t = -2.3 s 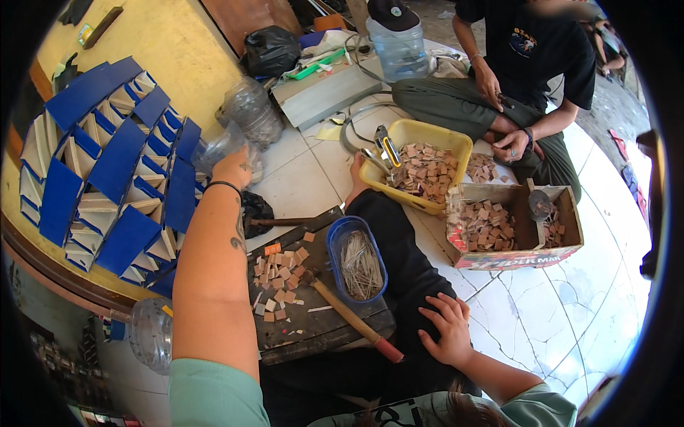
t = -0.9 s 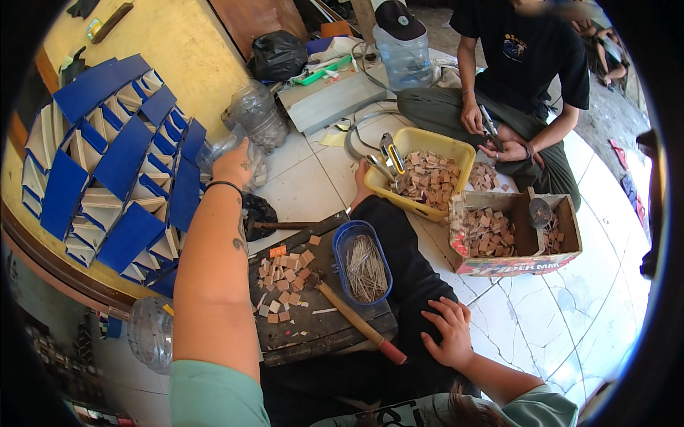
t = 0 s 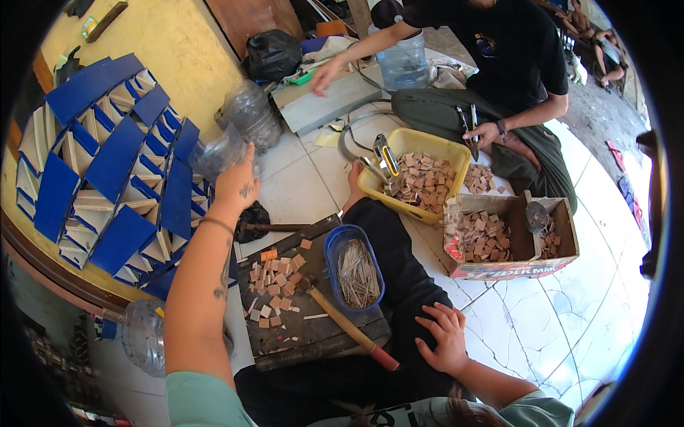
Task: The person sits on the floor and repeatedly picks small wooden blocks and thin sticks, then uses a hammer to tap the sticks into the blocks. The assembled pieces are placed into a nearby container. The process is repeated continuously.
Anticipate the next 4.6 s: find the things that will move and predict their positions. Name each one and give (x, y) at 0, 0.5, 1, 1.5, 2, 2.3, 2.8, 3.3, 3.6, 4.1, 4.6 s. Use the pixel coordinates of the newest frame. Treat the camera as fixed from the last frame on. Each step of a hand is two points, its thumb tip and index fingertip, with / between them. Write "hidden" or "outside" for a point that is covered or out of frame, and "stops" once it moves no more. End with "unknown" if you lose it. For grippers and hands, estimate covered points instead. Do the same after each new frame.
left hand: (254, 181)/(248, 142) (211, 304)/(184, 267) (253, 378)/(232, 363) (251, 376)/(234, 363) (251, 375)/(237, 364) (251, 375)/(238, 364) (250, 375)/(238, 365) (250, 375)/(241, 365) (255, 370)/(252, 364) (253, 358)/(256, 365) (249, 357)/(254, 363)

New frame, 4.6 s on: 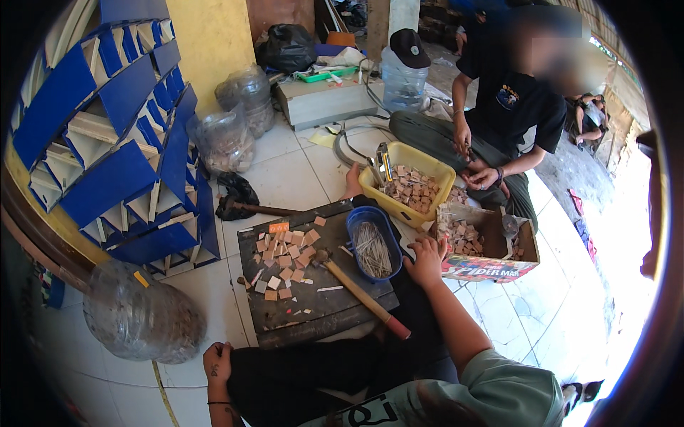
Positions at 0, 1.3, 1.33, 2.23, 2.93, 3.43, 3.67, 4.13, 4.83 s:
left hand: (226, 342)/(229, 350) (227, 342)/(229, 348) (227, 342)/(229, 348) (227, 342)/(229, 346) (224, 342)/(227, 346) (216, 344)/(216, 349) (204, 346)/(202, 354) (182, 353)/(180, 359) (177, 355)/(180, 359)
right hand: (405, 259)/(410, 247) (405, 259)/(411, 247) (405, 259)/(411, 247) (405, 259)/(411, 247) (404, 259)/(410, 247) (398, 261)/(403, 248) (396, 266)/(400, 251) (395, 276)/(396, 258) (394, 279)/(395, 258)

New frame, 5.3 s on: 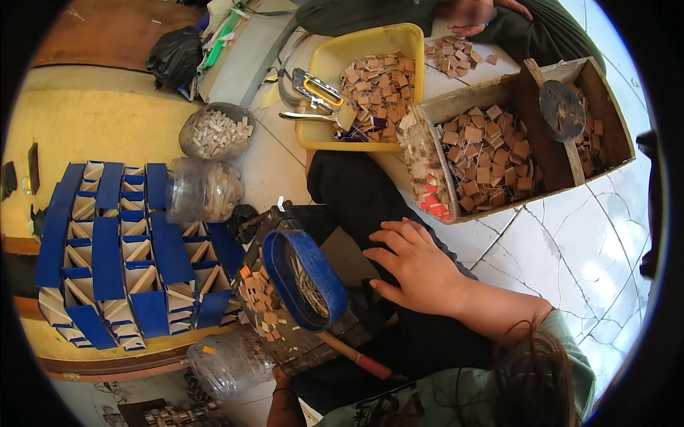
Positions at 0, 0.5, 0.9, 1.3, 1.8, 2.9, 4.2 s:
left hand: (289, 361)/(292, 362) (291, 360)/(291, 361) (289, 352)/(296, 354) (290, 351)/(293, 348) (291, 352)/(294, 348) (292, 351)/(296, 348) (305, 365)/(282, 361)

